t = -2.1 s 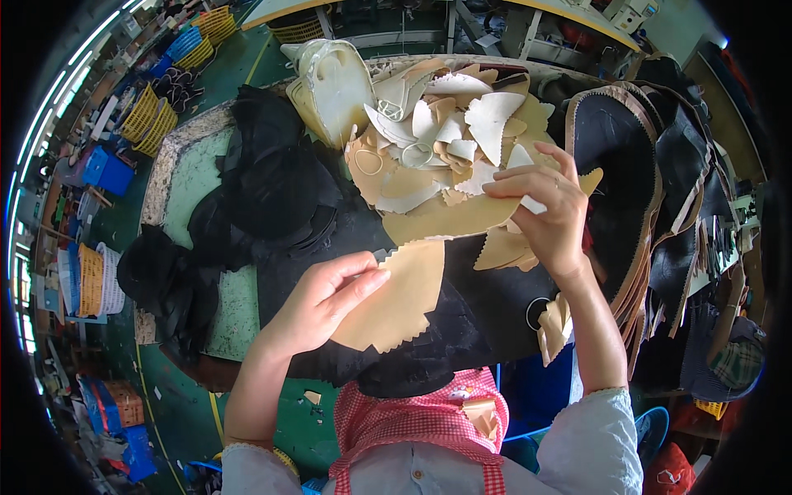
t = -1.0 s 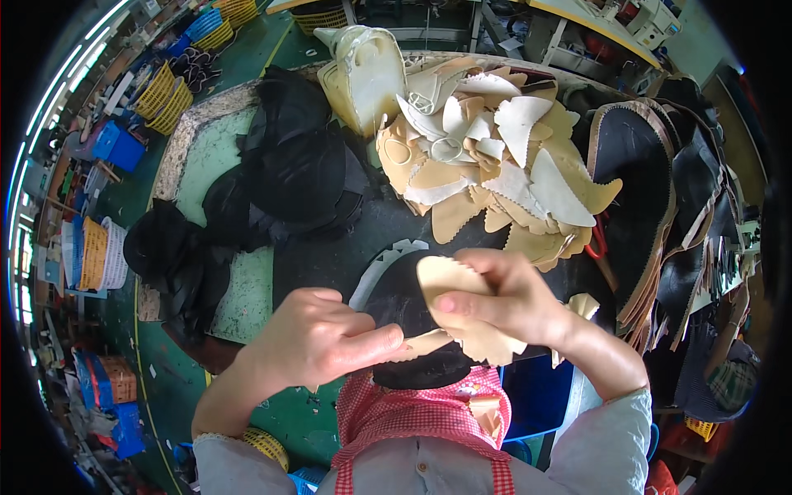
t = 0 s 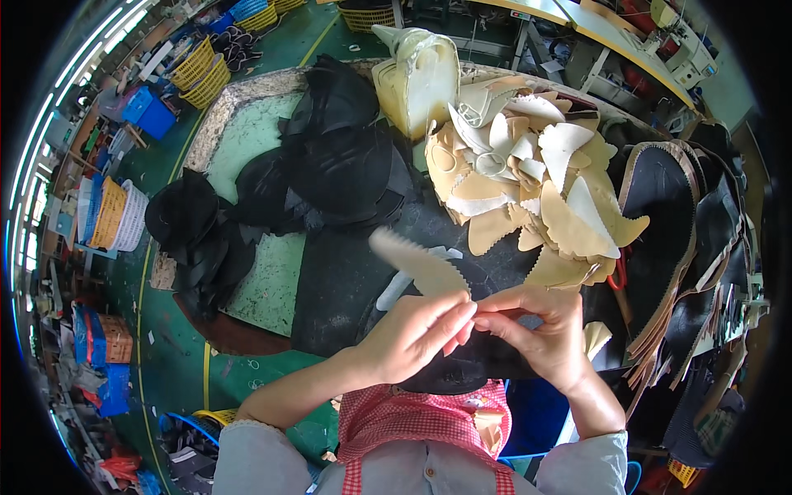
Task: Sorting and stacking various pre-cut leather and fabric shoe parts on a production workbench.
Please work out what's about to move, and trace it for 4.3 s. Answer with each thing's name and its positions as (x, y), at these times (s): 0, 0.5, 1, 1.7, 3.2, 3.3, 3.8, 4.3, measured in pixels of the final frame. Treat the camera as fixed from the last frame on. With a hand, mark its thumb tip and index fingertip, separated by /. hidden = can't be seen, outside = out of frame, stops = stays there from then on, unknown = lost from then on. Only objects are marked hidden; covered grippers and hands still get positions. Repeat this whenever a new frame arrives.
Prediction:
tan-backed white serrated toe piece: (421, 266) (487, 287) (493, 292) (471, 262) (446, 297) (443, 295) (421, 301) (421, 301)
black fabric shoe upper: (344, 170) (344, 170) (344, 170) (344, 170) (344, 170) (345, 170) (345, 160) (247, 134)
left hand: (470, 318)/(459, 332) (488, 344)/(456, 343) (466, 313)/(455, 342) (495, 341)/(484, 334) (388, 239)/(372, 220) (358, 211)/(355, 175) (350, 195)/(352, 181) (167, 137)/(166, 129)
right hand: (481, 326)/(479, 309) (483, 349)/(478, 336) (483, 333)/(488, 312) (500, 340)/(504, 323) (484, 298)/(508, 300) (477, 300)/(501, 301) (416, 276)/(424, 256) (469, 213)/(459, 188)

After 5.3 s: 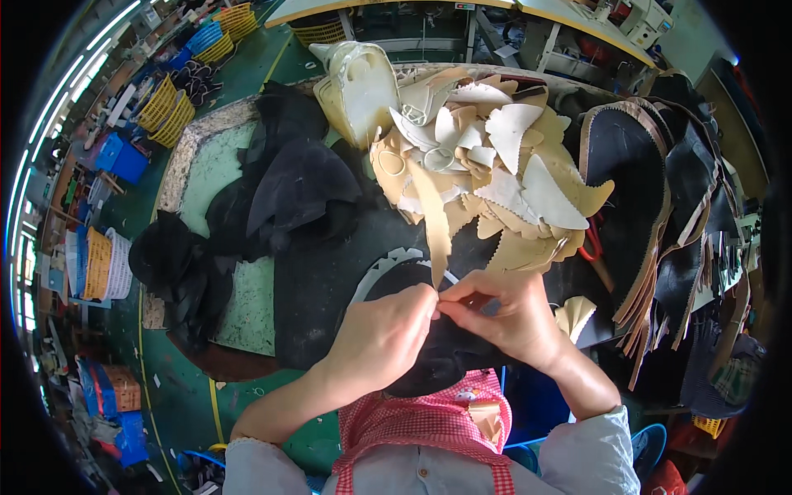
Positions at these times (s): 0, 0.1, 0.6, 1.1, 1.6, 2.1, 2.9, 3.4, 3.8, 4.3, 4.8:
tan-backed white serrated toe piece: (433, 223) (428, 228) (524, 370) (507, 380) (433, 342) (412, 298) hidden hidden hidden hidden hidden
tan-backed white serrated toe piece: (549, 194) (549, 194) (549, 194) (549, 194) (549, 194) (549, 194) (542, 190) (547, 264) (464, 250) (437, 251) (441, 269)
black fabric shoe upper: (301, 186) (301, 186) (301, 186) (301, 186) (301, 186) (301, 186) (417, 316) (420, 343) stops
left hand: (431, 310)/(424, 311) (437, 311)/(428, 309) (371, 348)/(381, 336) (478, 365)/(467, 359) (402, 351)/(396, 344) (389, 302)/(375, 325) (390, 377)/(417, 333) (461, 322)/(474, 335) (435, 303)/(429, 325) (455, 324)/(445, 318) (456, 327)/(448, 324)
right hand: (445, 310)/(447, 298) (448, 313)/(448, 303) (550, 282)/(547, 289) (573, 258)/(567, 258) (467, 329)/(479, 321) (439, 290)/(448, 281) (546, 208)/(560, 181) (543, 255)/(524, 279) (486, 287)/(483, 273) (464, 321)/(460, 306) (464, 326)/(467, 313)

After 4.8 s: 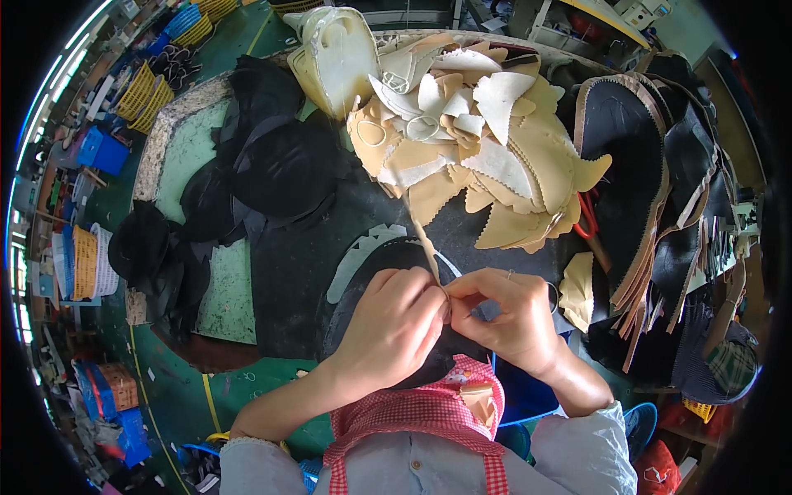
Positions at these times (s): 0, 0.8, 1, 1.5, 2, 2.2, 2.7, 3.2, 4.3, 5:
tan-backed white serrated toe piece: (427, 247) (422, 288) (406, 281) (402, 281) (402, 281) (402, 281) (402, 281) hidden hidden hidden
tan-backed white serrated toe piece: (500, 165) (500, 165) (500, 165) (484, 160) (479, 195) (424, 184) (337, 219) (451, 280) (410, 364) (411, 285)
black fabric shoe upper: (285, 167) (285, 167) (285, 167) (285, 167) (283, 166) (287, 165) (165, 138) (411, 334) stops
black fabric shoe upper: hidden hidden hidden hidden hidden hidden (300, 172) (403, 331) stops
left hand: (445, 310)/(436, 307) (323, 278)/(395, 293) (362, 275)/(361, 300) (319, 223)/(296, 195) (302, 219)/(301, 188) (302, 216)/(303, 193) (96, 162)/(106, 154) (394, 265)/(404, 287) (369, 333)/(377, 305) (379, 282)/(365, 297)
right hand: (453, 309)/(456, 295) (468, 316)/(475, 311) (448, 286)/(463, 286) (457, 182)/(494, 187) (467, 189)/(472, 176) (368, 224)/(371, 210) (330, 211)/(326, 201) (428, 259)/(402, 227) (555, 266)/(553, 259) (449, 286)/(466, 283)

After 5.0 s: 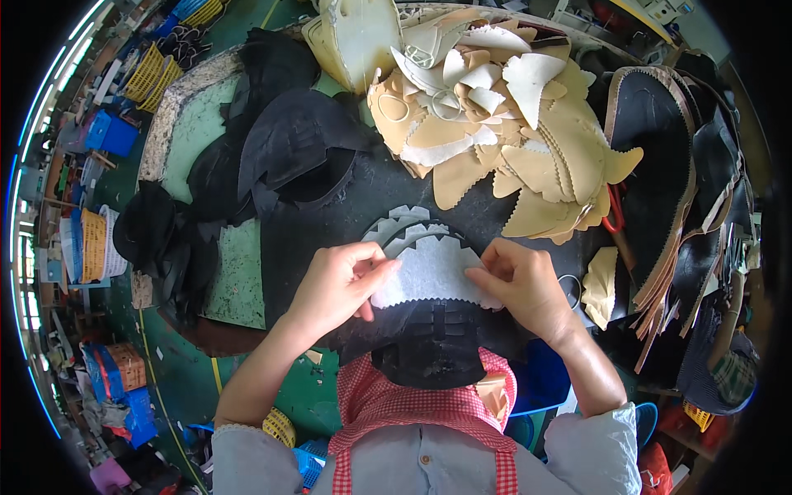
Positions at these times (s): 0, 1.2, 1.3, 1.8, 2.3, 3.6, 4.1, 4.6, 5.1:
tan-backed white serrated toe piece: (530, 80) (525, 213) (518, 215) (441, 216) (463, 218) (430, 272) (431, 279) stops
left hand: (399, 267)/(384, 282) (457, 320)/(457, 296) (463, 296)/(460, 297) (468, 314)/(462, 311) (469, 310)/(464, 309) (373, 259)/(382, 282) (335, 211)/(317, 186) (324, 202)/(319, 159) (325, 198)/(322, 170)
right hand: (472, 275)/(490, 272) (504, 256)/(492, 242) (497, 261)/(490, 230) (488, 311)/(485, 292) (484, 311)/(488, 299) (482, 287)/(496, 295) (496, 172)/(508, 159) (511, 154)/(538, 119) (366, 204)/(356, 195)

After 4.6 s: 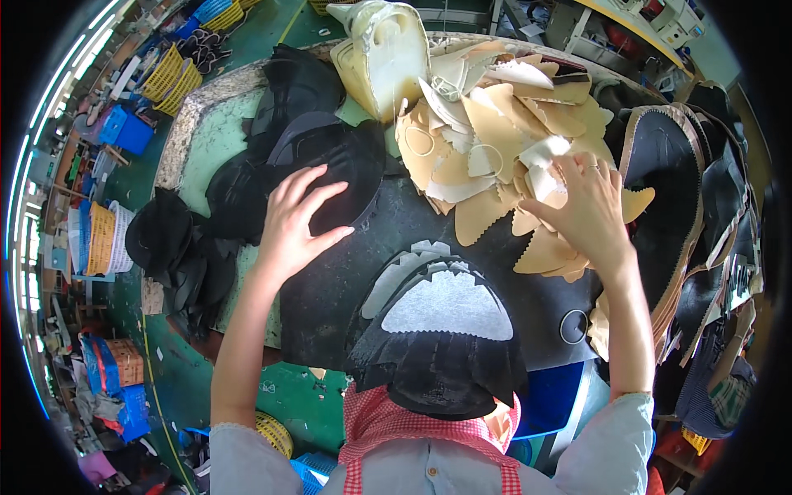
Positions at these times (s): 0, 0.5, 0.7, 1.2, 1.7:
black fabric shoe upper: (332, 171) (329, 180) (329, 174) (196, 114) (327, 175)
black fabric shoe upper: hidden hidden hidden (340, 193) (448, 341)
left hand: (345, 229)/(343, 186) (345, 224)/(345, 197) (345, 223)/(347, 199) (128, 134)/(140, 123) (451, 230)/(449, 157)
right hand: (530, 193)/(558, 158) (388, 235)/(379, 225) (381, 235)/(366, 224) (383, 251)/(369, 228) (551, 185)/(546, 177)

